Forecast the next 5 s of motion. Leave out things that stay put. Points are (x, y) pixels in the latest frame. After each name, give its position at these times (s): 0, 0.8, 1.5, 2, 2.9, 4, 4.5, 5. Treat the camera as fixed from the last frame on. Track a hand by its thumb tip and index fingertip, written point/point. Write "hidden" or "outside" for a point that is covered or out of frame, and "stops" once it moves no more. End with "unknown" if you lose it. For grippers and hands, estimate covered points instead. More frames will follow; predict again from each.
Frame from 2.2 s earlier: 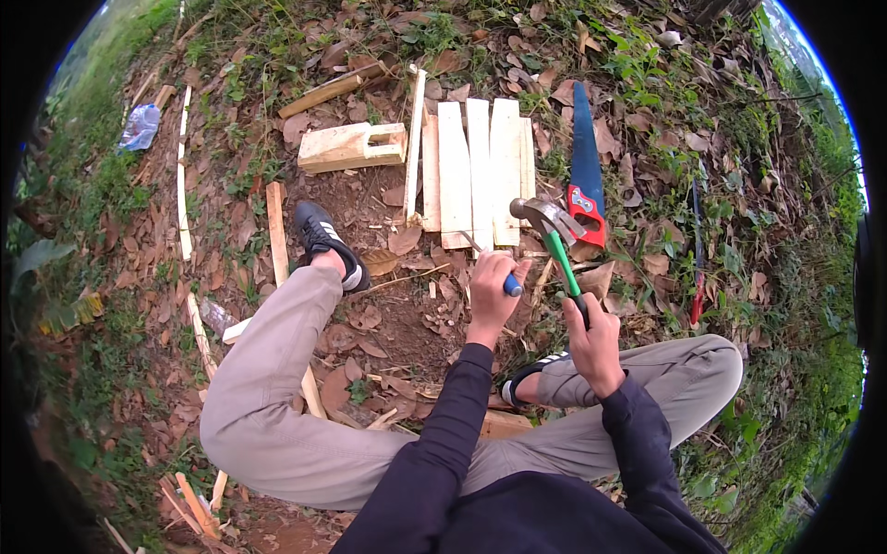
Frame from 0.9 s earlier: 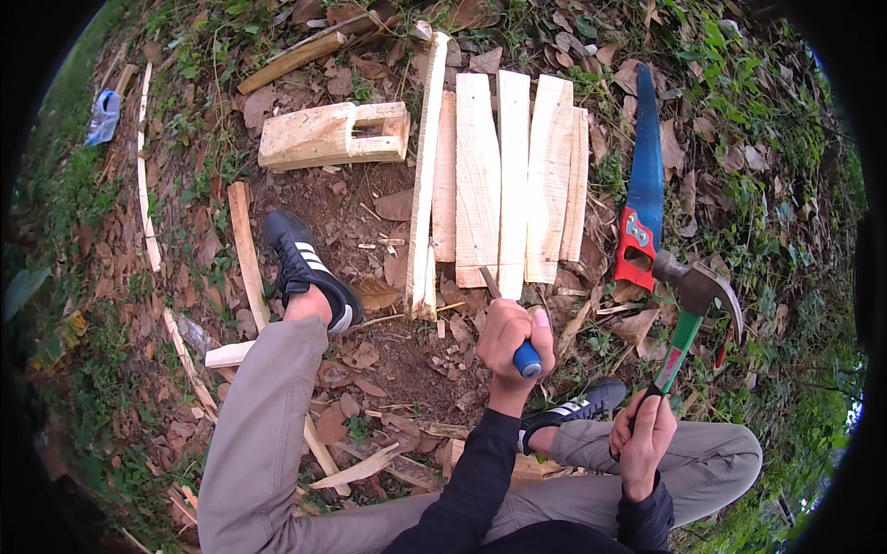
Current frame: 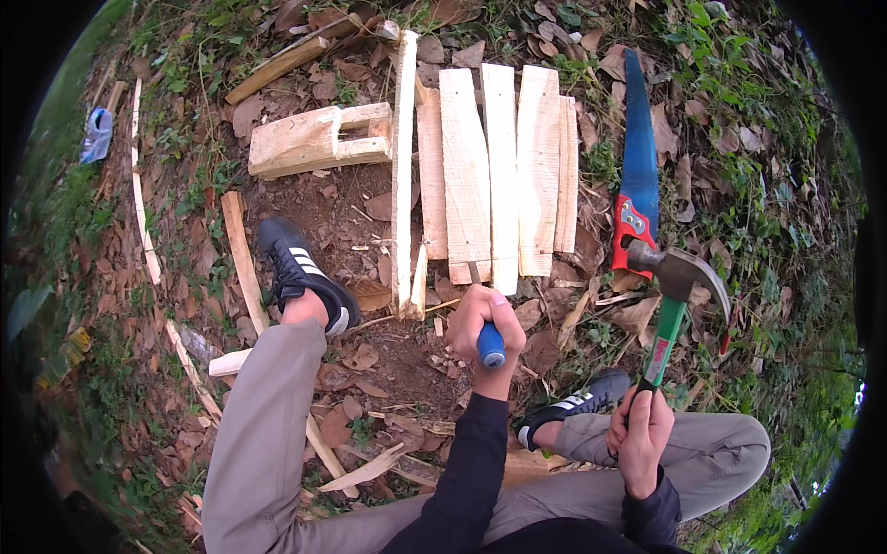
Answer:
claw hammer with green handle: (668, 327) (576, 346) (643, 371) (592, 332) (717, 424) (713, 406) (575, 335) (641, 342)
chisel with blue handle: (485, 324) (486, 272) (507, 257) (509, 267) (514, 261) (512, 261) (509, 260) (510, 292)
left hand: (492, 291)/(495, 315) (487, 242)/(489, 269) (504, 232)/(504, 252) (510, 240)/(507, 263) (510, 242)/(508, 263) (510, 238)/(508, 258) (522, 240)/(516, 254) (509, 260)/(505, 285)
right hand: (644, 390)/(628, 415) (595, 407)/(614, 411) (609, 436)/(618, 429) (598, 400)/(610, 401) (634, 453)/(631, 436) (633, 428)/(635, 416) (591, 397)/(604, 398) (627, 400)/(627, 401)

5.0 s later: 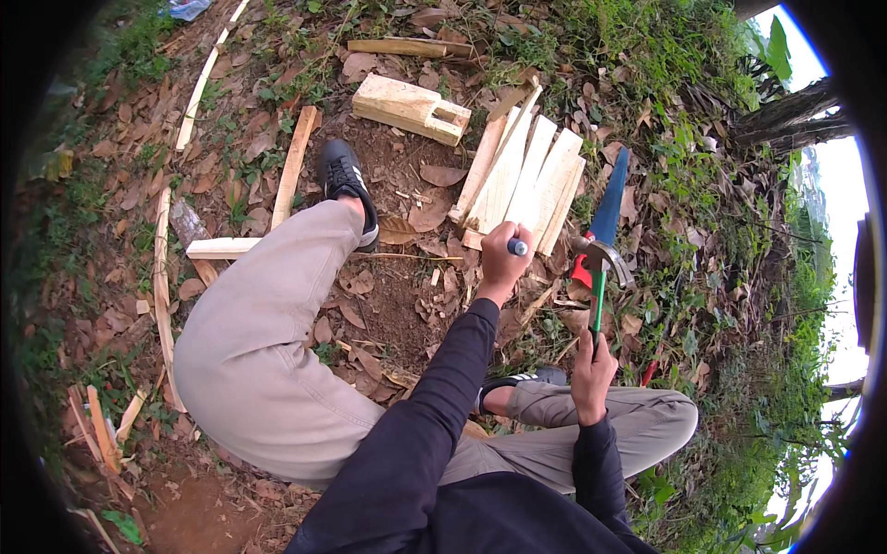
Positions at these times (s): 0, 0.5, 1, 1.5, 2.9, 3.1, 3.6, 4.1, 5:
claw hammer with green handle: (599, 292) (614, 293) (717, 472) (701, 367) (706, 350) (666, 321) (640, 312) (643, 323) (668, 366)
chisel with blue handle: (516, 245) (525, 223) (517, 208) (540, 228) (624, 462) (609, 409) (584, 344) (588, 347) (606, 379)
wooden frame with slatted panel: (521, 175) (521, 175) (521, 175) (521, 175) (521, 175) (521, 175) (476, 166) (508, 178) (576, 176)
left hand: (523, 222)/(514, 239) (532, 212)/(526, 220) (531, 204)/(519, 212) (553, 212)/(536, 230) (666, 485)/(642, 436) (632, 445)/(622, 394) (432, 153)/(420, 159) (475, 158)/(458, 173) (549, 149)/(528, 146)
right hand: (587, 333)/(584, 344) (591, 337)/(582, 356) (657, 501)/(616, 494) (654, 413)/(615, 418) (643, 393)/(633, 381) (628, 369)/(621, 361) (598, 331)/(599, 340) (601, 335)/(605, 345) (619, 365)/(621, 382)

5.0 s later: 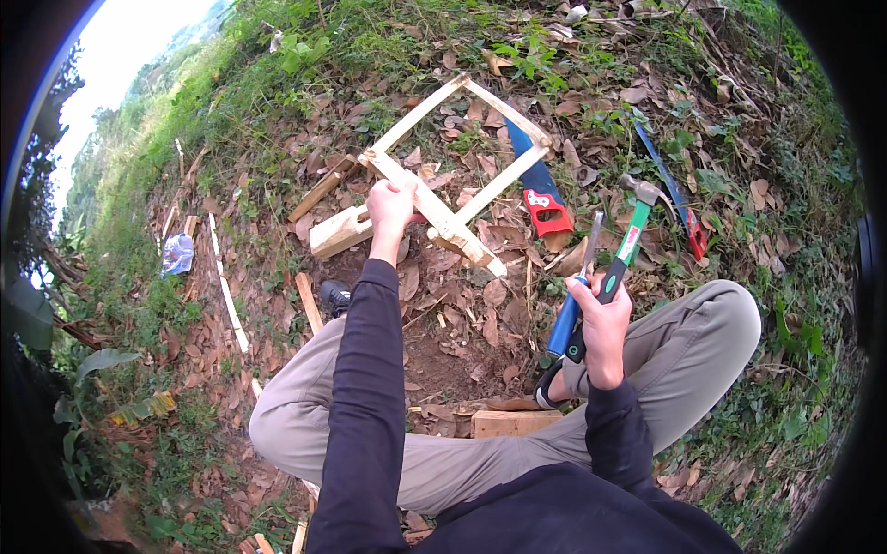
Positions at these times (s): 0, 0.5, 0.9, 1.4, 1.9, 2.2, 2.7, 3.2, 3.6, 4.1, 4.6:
claw hammer with green handle: (632, 237) (590, 235) (530, 245) (538, 243) (536, 243) (534, 244) (532, 241) (549, 237) (550, 235) (567, 234) (522, 243)
chisel with blue handle: (572, 301) (567, 320) (524, 317) (524, 308) (525, 301) (522, 299) (516, 300) (459, 285) (455, 267) (481, 255) (485, 256)
wooden frame with slatted panel: (443, 180) (478, 202) (476, 200) (475, 205) (471, 201) stops
left hand: (412, 184)/(400, 196) (449, 203)/(429, 197) (452, 202)/(432, 200) (452, 202)/(435, 199) (459, 201)/(455, 198) (474, 211)/(467, 205) (511, 286)/(507, 272) (480, 278)/(481, 261) (482, 268)/(479, 259) (489, 268)/(488, 249) (487, 265)/(488, 248)
right hand: (574, 279)/(595, 292) (555, 308)/(584, 308) (517, 303)/(540, 304) (518, 288)/(535, 294) (518, 284)/(519, 293) (516, 282)/(517, 294) (508, 278)/(511, 286) (519, 276)/(537, 291) (526, 273)/(537, 293) (590, 297)/(601, 290) (584, 283)/(601, 270)

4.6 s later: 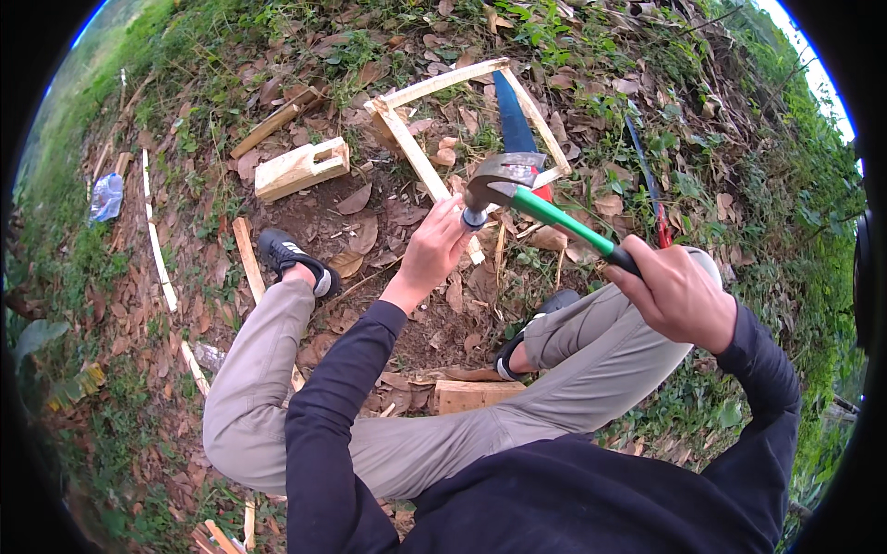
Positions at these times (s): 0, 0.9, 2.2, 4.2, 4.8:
claw hammer with green handle: (554, 217) (584, 233) (488, 142) (476, 144) (467, 146)
chisel with blue handle: (471, 219) (465, 208) (443, 228) (450, 223) (448, 219)
left hand: (471, 229)/(476, 211) (470, 231)/(469, 212) (443, 240)/(443, 219) (463, 204)/(451, 233) (465, 202)/(458, 227)
right hand: (620, 273)/(638, 263) (612, 288)/(635, 280) (488, 200)/(513, 189) (481, 200)/(504, 185) (477, 203)/(502, 190)

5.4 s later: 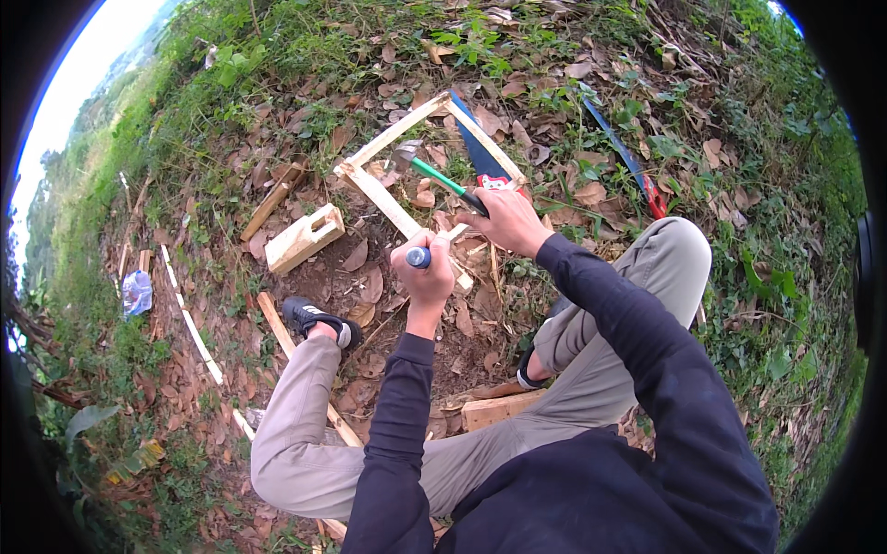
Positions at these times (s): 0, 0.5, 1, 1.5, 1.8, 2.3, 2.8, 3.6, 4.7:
claw hammer with green handle: (438, 177) (494, 206) (569, 123) (502, 220) (499, 228) (614, 183) (468, 149) (454, 173) (460, 207)
chisel with blue handle: (420, 256) (426, 249) (438, 243) (441, 253) (439, 252) (443, 249) (462, 239) (482, 271) (488, 284)
wooden frame with slatted panel: (419, 183) (403, 200) (403, 200) (403, 200) (403, 200) (403, 200) (403, 207) (408, 208) (417, 205)
left hand: (434, 234)/(434, 258) (441, 231)/(436, 253) (451, 231)/(445, 250) (453, 237)/(448, 252) (455, 240)/(448, 254) (457, 239)/(452, 252) (474, 223)/(465, 237) (513, 263)/(504, 267) (521, 279)/(509, 284)
right hand: (462, 219)/(482, 204) (556, 230)/(576, 222) (559, 214)/(570, 203) (559, 241)/(578, 235) (558, 253)/(572, 240) (569, 249)/(589, 238) (477, 196)/(485, 182) (470, 225)/(489, 205) (478, 230)/(492, 213)

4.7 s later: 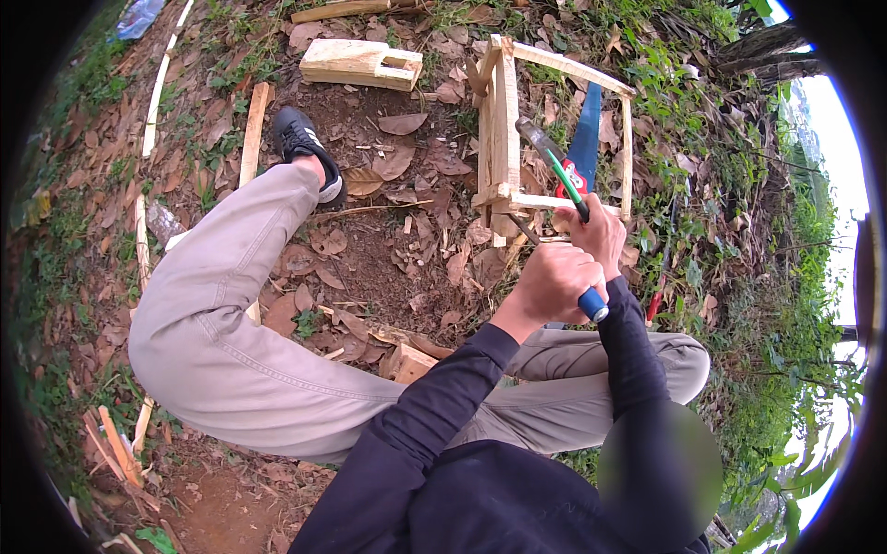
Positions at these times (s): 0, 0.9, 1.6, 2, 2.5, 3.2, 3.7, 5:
claw hammer with green handle: (563, 176) (562, 172) (528, 142) (514, 133) (504, 139) (501, 155) (500, 154) (654, 202)
chisel with blue handle: (565, 274) (546, 160) (535, 167) (491, 149) (509, 218) (440, 185) (484, 185) (503, 172)
wooden frame with slatted panel: (534, 138) (560, 135) (550, 138) (536, 137) (547, 128) (551, 121) (555, 119) (547, 103)
left hand: (598, 295)/(589, 293) (572, 154)/(561, 175) (525, 57)/(516, 127) (477, 31)/(483, 89) (483, 184)/(476, 232) (386, 133)/(400, 194) (460, 146)/(465, 196) (518, 149)/(511, 167)
right hand: (559, 208)/(582, 207) (546, 199)/(576, 203) (518, 191)/(546, 192) (507, 180)/(533, 186) (505, 181)/(532, 193) (508, 200)/(539, 198) (507, 198)/(538, 197) (674, 265)/(699, 258)

